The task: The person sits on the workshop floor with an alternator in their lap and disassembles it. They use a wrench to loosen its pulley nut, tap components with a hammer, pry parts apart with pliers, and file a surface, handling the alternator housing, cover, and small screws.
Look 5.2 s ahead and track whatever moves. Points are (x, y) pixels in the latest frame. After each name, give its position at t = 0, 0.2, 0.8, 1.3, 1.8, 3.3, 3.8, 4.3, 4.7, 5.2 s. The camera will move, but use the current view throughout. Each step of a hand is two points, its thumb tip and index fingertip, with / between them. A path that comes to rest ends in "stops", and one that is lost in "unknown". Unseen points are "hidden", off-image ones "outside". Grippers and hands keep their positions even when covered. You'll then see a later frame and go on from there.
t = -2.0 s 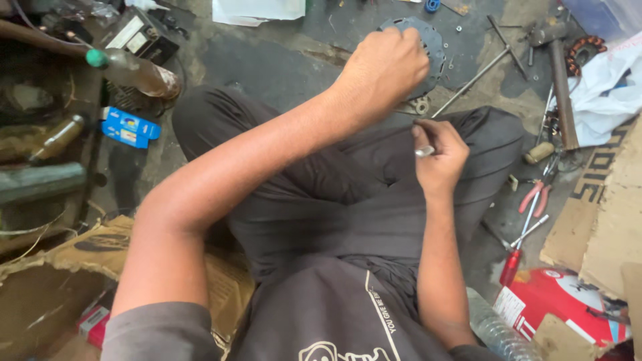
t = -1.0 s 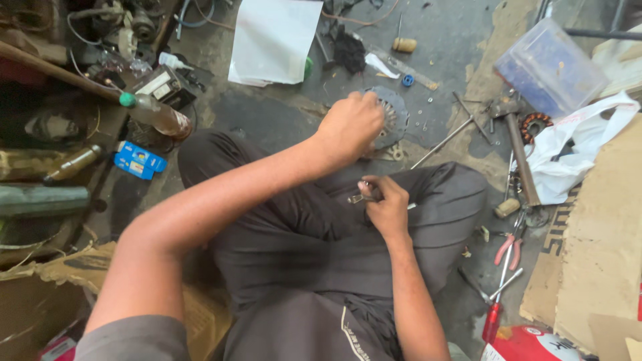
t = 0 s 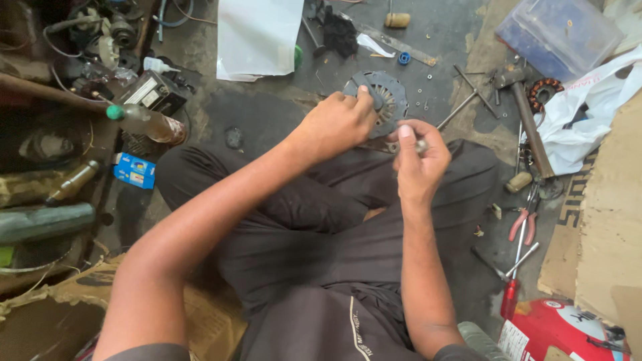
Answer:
steel ring wrench: (411, 146) (404, 163) (396, 166) (390, 171) (396, 176) (400, 194) (398, 195) (397, 193) (400, 173) (413, 90)
left hand: (362, 121)/(359, 112) (361, 122)/(360, 113) (369, 117)/(366, 110) (368, 125)/(372, 104) (346, 101)/(340, 91) (359, 121)/(358, 119) (359, 120)/(357, 109) (367, 126)/(360, 123) (317, 116)/(307, 137) (428, 132)/(424, 138)
right hand: (405, 130)/(404, 125) (388, 141)/(385, 128) (389, 151)/(381, 121) (388, 151)/(386, 119) (398, 156)/(393, 131) (395, 174)/(388, 165) (393, 174)/(388, 165) (391, 174)/(385, 166) (416, 150)/(404, 142) (433, 105)/(451, 90)

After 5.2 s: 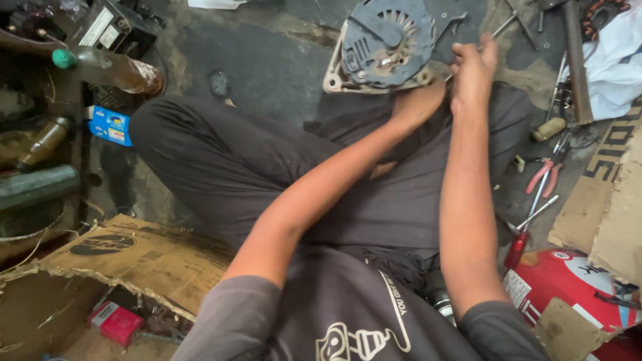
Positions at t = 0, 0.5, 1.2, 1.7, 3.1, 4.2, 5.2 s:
alternator with dark gray cover: (386, 45) (386, 45) (386, 45) (398, 43) (398, 50) (375, 30) (423, 139)
screwdriver with stubby tan handle: (549, 129) (549, 129) (554, 128) (589, 180) (425, 122) (382, 108) hidden
left hand: (449, 70)/(443, 77) (452, 81)/(451, 68) (378, 86)/(361, 4) (392, 96)/(400, 20) (402, 96)/(394, 27) (389, 83)/(349, 11) (377, 93)/(423, 93)
right hand: (458, 34)/(483, 12) (448, 71)/(453, 65) (547, 131)/(558, 136) (620, 201)/(587, 164) (401, 131)/(413, 87) (423, 132)/(434, 85) (388, 173)/(460, 101)

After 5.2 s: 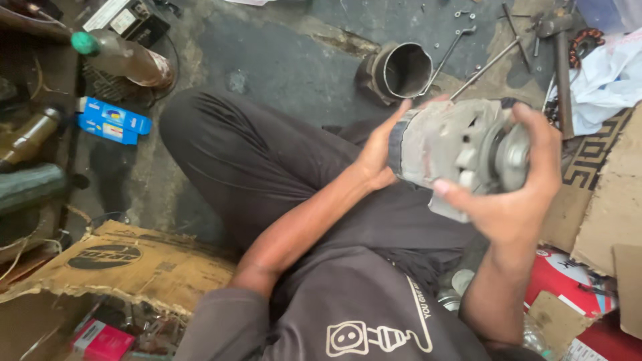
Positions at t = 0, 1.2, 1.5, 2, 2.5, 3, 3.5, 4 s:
alternator with dark gray cover: (459, 148) (428, 92) (442, 52) (425, 59) stops
left hand: (405, 103)/(447, 105) (374, 83)/(375, 73) (377, 22)/(388, 21) (283, 54)/(288, 92) (423, 119)/(426, 101) (427, 65)/(423, 57) (431, 66)/(428, 57) (384, 134)/(392, 131)
right hand: (435, 180)/(517, 117) (463, 102)/(443, 81) (423, 83)/(450, 64) (500, 22)/(502, 14) (463, 15)/(474, 13) (450, 23)/(454, 14) (491, 0)/(490, 6) (427, 35)/(432, 29)

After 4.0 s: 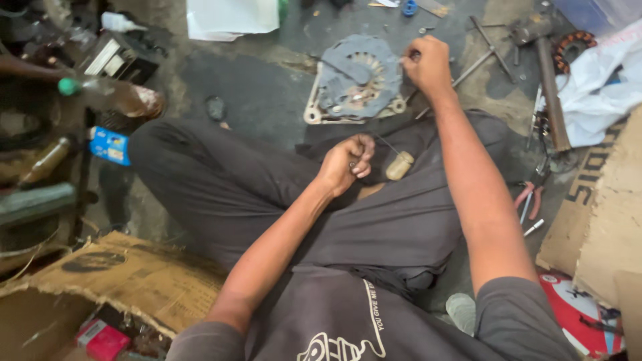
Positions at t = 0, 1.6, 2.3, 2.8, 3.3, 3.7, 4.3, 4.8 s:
alternator with dark gray cover: (356, 78) (356, 78) (356, 78) (356, 78) (356, 78) (356, 78) (356, 78) (360, 61)
screwdriver with stubby tan handle: (399, 165) (399, 165) (399, 165) (391, 162) (389, 162) (443, 128) (444, 67) hidden
white glossy plastic bag: (233, 17) hidden (232, 22) (246, 67) (246, 59) (246, 53) (234, 52) (234, 52)
right hand: (398, 52)/(401, 46) (410, 184)/(412, 175) (401, 176)/(405, 173) (398, 172)/(402, 170) (384, 172)/(403, 152) (433, 129)/(456, 107) (434, 95)/(456, 69) (361, 102)/(414, 43)

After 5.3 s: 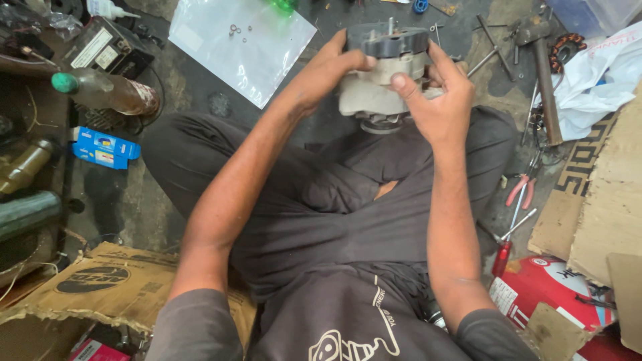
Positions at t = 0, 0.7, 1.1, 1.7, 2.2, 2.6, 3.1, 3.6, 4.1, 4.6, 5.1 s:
alternator with dark gray cover: (386, 72) (399, 72) (438, 99) (419, 98) (398, 98) (430, 70) (403, 80) (402, 77) (402, 69) (396, 71) (396, 74)
screwdriver with stubby tan handle: hidden hidden hidden hidden hidden hidden hidden (457, 71) (427, 109) (394, 150) (384, 149)
left hand: (367, 59)/(370, 38) (363, 68)/(365, 21) (399, 109)/(365, 28) (385, 97)/(400, 76) (386, 95)/(384, 63) (414, 134)/(395, 20) (392, 131)/(370, 38) (389, 126)/(386, 31) (379, 119)/(378, 30) (379, 118)/(366, 30) (381, 117)/(358, 22)
right hand: (393, 78)/(428, 39) (437, 74)/(435, 55) (452, 78)/(418, 69) (452, 106)/(425, 84) (472, 96)/(466, 73) (497, 66)/(476, 48) (456, 59)/(443, 43) (490, 57)/(490, 48) (444, 59)/(442, 46) (415, 128)/(414, 122) (403, 120)/(399, 130)

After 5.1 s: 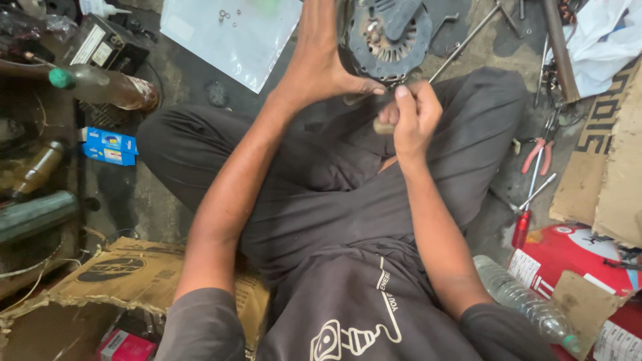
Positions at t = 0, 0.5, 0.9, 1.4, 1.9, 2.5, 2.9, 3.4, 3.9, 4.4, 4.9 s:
alternator with dark gray cover: (388, 38) (389, 39) (390, 41) (386, 43) (383, 46) (384, 15) (375, 54) (379, 43) (374, 44) (377, 39) (381, 40)
screwdriver with stubby tan handle: (385, 122) (397, 117) (391, 117) (382, 127) (385, 110) (376, 131) (407, 122) (445, 110) (411, 93) (393, 67) (373, 39)
left hand: (378, 87)/outside (380, 87)/outside (379, 88)/outside (379, 87)/outside (368, 93)/outside (399, 54)/outside (390, 28)/outside outside (388, 21)/outside (388, 14)/outside outside
right hand: (402, 90)/(400, 100) (409, 80)/(403, 97) (411, 83)/(404, 106) (404, 84)/(394, 108) (409, 81)/(396, 96) (408, 77)/(390, 87) (428, 63)/(412, 70) (451, 43)/(449, 24) (411, 29)/(409, 9) (397, 40)/(402, 11) (383, 52)/(378, 40)

